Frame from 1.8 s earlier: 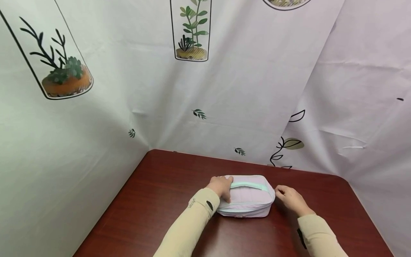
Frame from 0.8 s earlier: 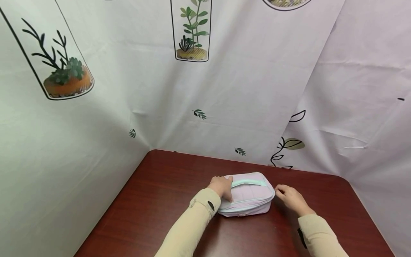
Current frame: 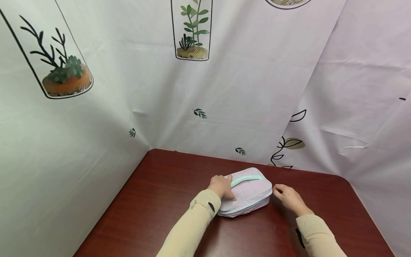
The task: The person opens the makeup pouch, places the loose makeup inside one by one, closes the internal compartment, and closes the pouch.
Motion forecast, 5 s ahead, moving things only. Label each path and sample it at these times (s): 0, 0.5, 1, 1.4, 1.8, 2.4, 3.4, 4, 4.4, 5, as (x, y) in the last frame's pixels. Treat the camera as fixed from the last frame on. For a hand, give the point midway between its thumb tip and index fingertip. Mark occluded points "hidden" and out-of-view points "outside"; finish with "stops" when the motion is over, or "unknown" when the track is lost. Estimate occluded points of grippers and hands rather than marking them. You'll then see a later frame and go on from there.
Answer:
left hand: (231, 190) (232, 190) (232, 191) (232, 191) (232, 191) (232, 190) (229, 190) (233, 206) (234, 202) (237, 200)
right hand: (273, 195) (271, 195) (269, 195) (267, 196) (265, 196) (262, 197) (256, 199) (256, 198) (257, 197) (259, 201)

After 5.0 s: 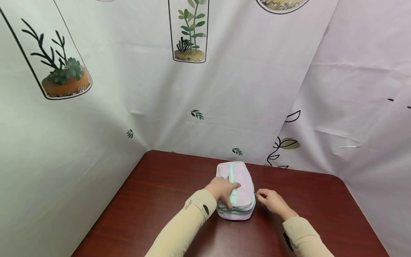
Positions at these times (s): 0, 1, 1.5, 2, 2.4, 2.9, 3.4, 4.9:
left hand: (234, 199) (241, 195) (232, 191) (234, 196) (236, 198) (236, 196) (235, 194) (235, 190)
right hand: (256, 200) (263, 206) (262, 205) (264, 197) (261, 192) (260, 192) (261, 194) (260, 206)

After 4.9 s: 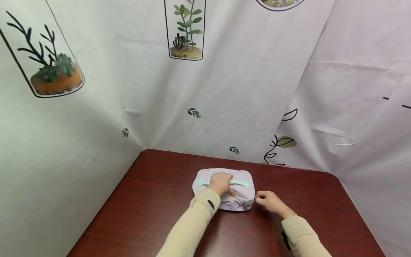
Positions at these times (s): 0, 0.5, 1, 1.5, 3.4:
lilac makeup pouch with mint handle: (224, 188) (223, 187) (224, 189) (225, 191) (235, 189)
right hand: (257, 205) (252, 212) unknown

